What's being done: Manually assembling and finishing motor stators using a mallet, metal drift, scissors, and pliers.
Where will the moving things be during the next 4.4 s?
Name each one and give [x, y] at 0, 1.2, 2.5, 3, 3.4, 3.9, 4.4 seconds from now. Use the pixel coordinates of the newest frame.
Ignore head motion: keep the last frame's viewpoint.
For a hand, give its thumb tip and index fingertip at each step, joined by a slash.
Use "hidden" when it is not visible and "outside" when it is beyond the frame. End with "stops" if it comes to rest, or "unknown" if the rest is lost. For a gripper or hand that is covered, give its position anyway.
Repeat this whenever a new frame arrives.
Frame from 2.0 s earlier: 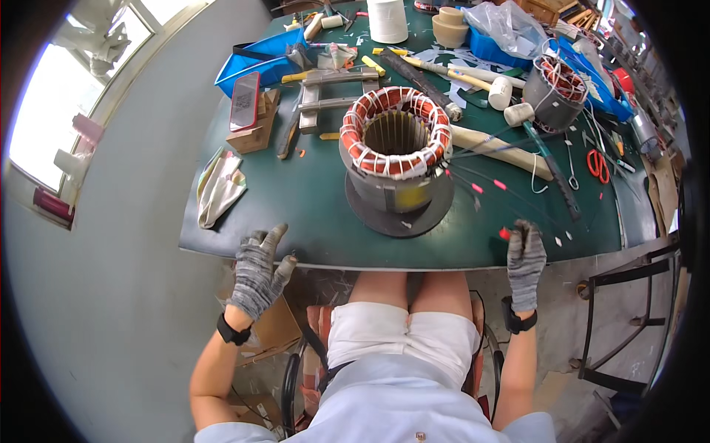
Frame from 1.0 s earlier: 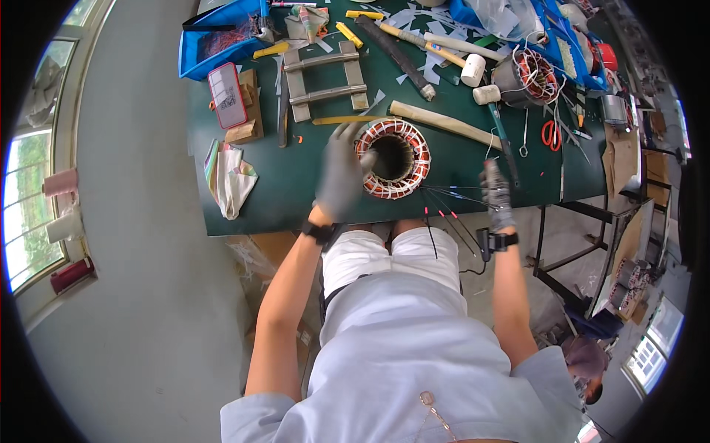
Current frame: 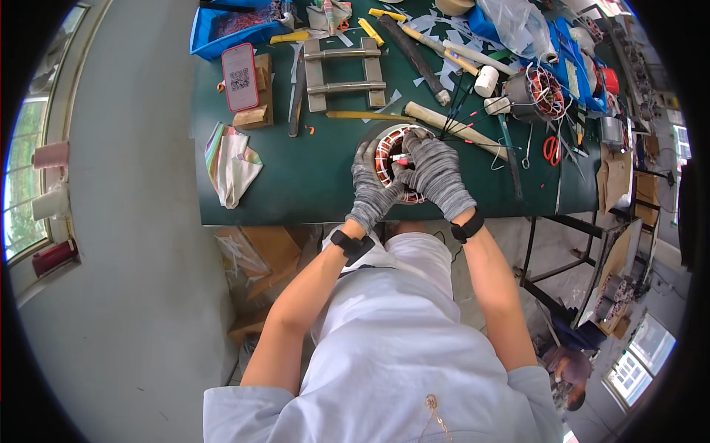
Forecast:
copper-wound stator with white lacing and black leads: [402, 163] [407, 162] [398, 161] [424, 158] [420, 155] [400, 155] [400, 158]
small red lighter: [403, 162] [471, 109] stops
white mallet with green handle: [506, 133] [506, 133] [503, 132] [513, 152] stops
left hand: [401, 181]/[374, 143] [413, 192]/[406, 180] [432, 187]/[423, 180] [430, 179]/[420, 181] [430, 176]/[418, 179] [416, 177]/[406, 181] [421, 183]/[418, 177]
right hand: [398, 171]/[408, 137] [551, 154]/[546, 151] [492, 150]/[503, 134] [538, 162]/[538, 158] [574, 140]/[573, 133] [541, 108]/[537, 102] [548, 113]/[549, 109]

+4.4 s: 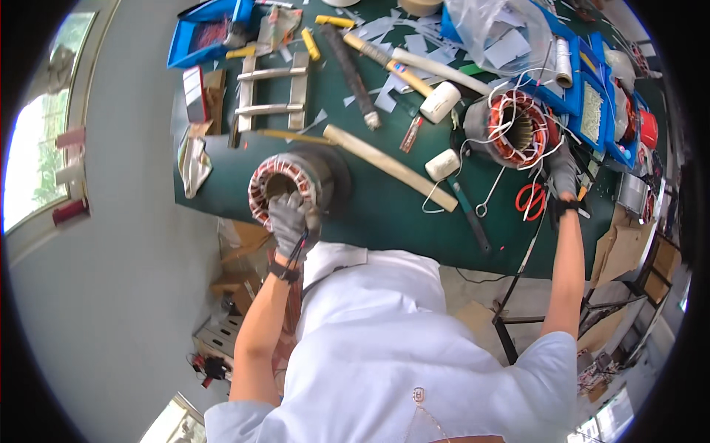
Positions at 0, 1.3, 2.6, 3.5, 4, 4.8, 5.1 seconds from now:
copper-wound stator with white lacing and black leads: [288, 188] [308, 184] [320, 189] [318, 187] [316, 187] [308, 182] [303, 183]
round dark turntable base: [316, 179] [293, 183] [291, 182] [291, 182] [291, 182] [296, 181] hidden
large red-handled scissors: hidden [402, 242] [251, 217] [266, 227] [270, 226] [307, 338] [387, 234]
left hand: [312, 213]/[311, 207] [320, 235]/[330, 217] [331, 224]/[336, 189] [329, 225]/[331, 189] [329, 225]/[332, 189] [317, 222]/[318, 197] [312, 224]/[315, 195]
right hand: [549, 148]/[553, 143] [425, 256]/[431, 226] [306, 215]/[313, 238] [314, 229]/[320, 238] [312, 227]/[325, 235] [358, 354]/[373, 325] [408, 229]/[408, 211]

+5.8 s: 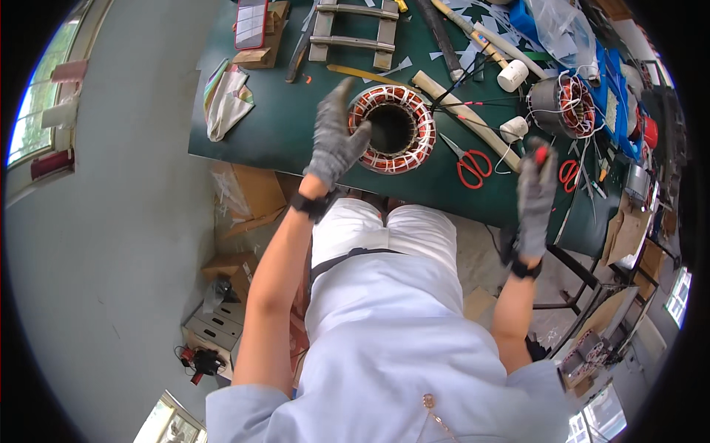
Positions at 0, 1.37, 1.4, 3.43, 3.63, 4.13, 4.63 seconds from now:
small red lighter: [540, 156] [393, 118] [393, 119] [403, 125] [402, 121] [396, 121] hidden
left hand: [363, 123]/[349, 87] [372, 130]/[366, 93] [372, 130]/[367, 93] [382, 142]/[363, 107] [384, 146]/[369, 106] [377, 141]/[367, 103] [380, 123]/[370, 86]
right hand: [525, 159]/[529, 147] [394, 118]/[410, 96] [394, 117]/[410, 95] [392, 127]/[425, 106] [394, 125]/[418, 100] [392, 123]/[410, 97] [394, 122]/[412, 103]

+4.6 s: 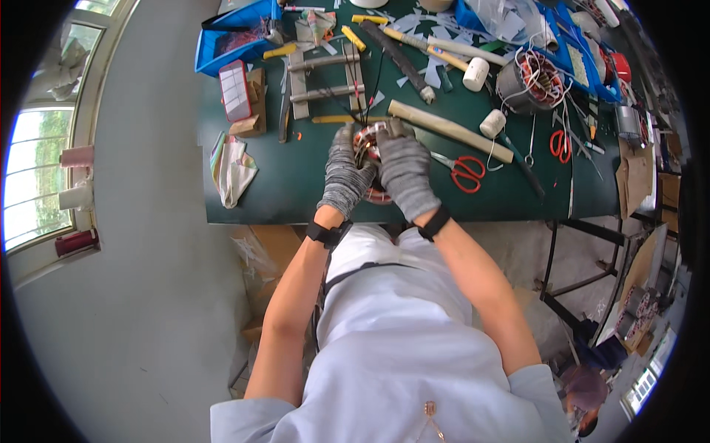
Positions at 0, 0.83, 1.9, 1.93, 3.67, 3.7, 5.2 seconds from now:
flat pale wooden stick: [451, 130] [451, 130] [449, 129] [448, 129] [439, 134] stops
left hand: [367, 159]/[348, 128] [353, 171]/[331, 147] [368, 158]/[344, 128] [377, 157]/[354, 126] [375, 113]/[373, 118] [369, 108]/[367, 118] [325, 156]/[339, 170]
right hand: [379, 155]/[390, 132] [457, 192]/[458, 186] [453, 141]/[451, 122] [452, 139]/[451, 120] [459, 165]/[464, 129] [459, 165]/[462, 128] [442, 185]/[444, 147]

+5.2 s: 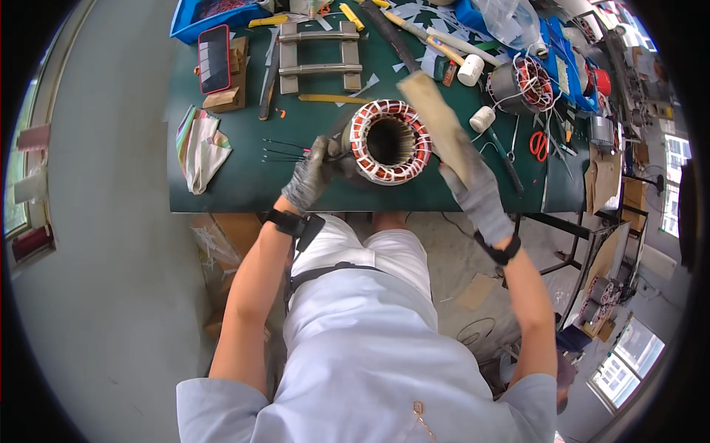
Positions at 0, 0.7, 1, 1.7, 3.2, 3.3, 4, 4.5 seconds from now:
copper-wound stator with white lacing and black leads: [387, 142] [374, 152] [369, 149] [372, 150] [384, 148] [384, 148] [375, 150] [374, 151]
small red lighter: [449, 73] [449, 73] [440, 67] [453, 162] [444, 106] [443, 70] stops
large red-handled scissors: [446, 161] [446, 161] [446, 161] [446, 161] [446, 161] [446, 161] [428, 168] [437, 130]
flat pale wooden stick: [440, 126] [461, 141] stops
left hand: [318, 137]/[332, 154] [356, 159]/[328, 139] [345, 151]/[326, 128] [400, 184]/[385, 159] [363, 178]/[360, 150] [360, 174]/[351, 145] [351, 161]/[331, 146] [349, 162]/[331, 144]
right hand: [442, 175]/[450, 137] [453, 117]/[455, 104] [426, 89]/[432, 80] [436, 141]/[431, 166] [454, 152]/[447, 144] [452, 159]/[449, 143] [422, 167]/[426, 148] [435, 140]/[441, 121]

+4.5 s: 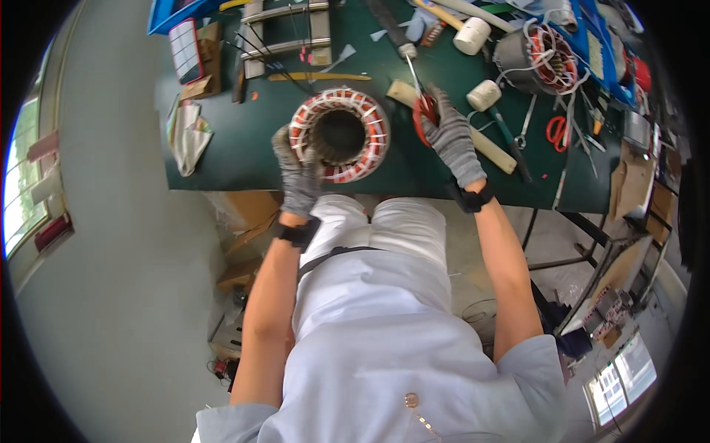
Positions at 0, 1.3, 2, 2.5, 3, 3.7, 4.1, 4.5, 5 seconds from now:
copper-wound stator with white lacing and black leads: [339, 134] [347, 127] [337, 127] [335, 124] [358, 121] [347, 127] [353, 129] [343, 133] [344, 134]
small red lighter: [433, 34] [433, 34] [433, 34] [433, 34] [433, 34] [433, 34] [433, 34] [433, 34] [424, 21]
large red-handled scissors: [423, 106] [418, 73] stops
white mallet with green handle: [501, 124] [387, 154] [358, 136] [421, 48] [369, 155] [379, 160] [389, 161] [501, 106] [460, 121]
left hand: [310, 147]/[294, 128] [309, 142]/[308, 131] [308, 127]/[310, 114] [307, 123]/[311, 107] [362, 176]/[318, 114] [358, 181]/[312, 110] [360, 182]/[314, 110] [337, 175]/[314, 134] [327, 146]/[299, 116]
right hand: [418, 119]/[428, 96] [443, 156]/[442, 134] [453, 147]/[428, 122] [464, 115]/[444, 95] [449, 156]/[438, 130] [454, 175]/[439, 146] [445, 197]/[441, 178] [510, 122]/[512, 132] [429, 29]/[439, 15]

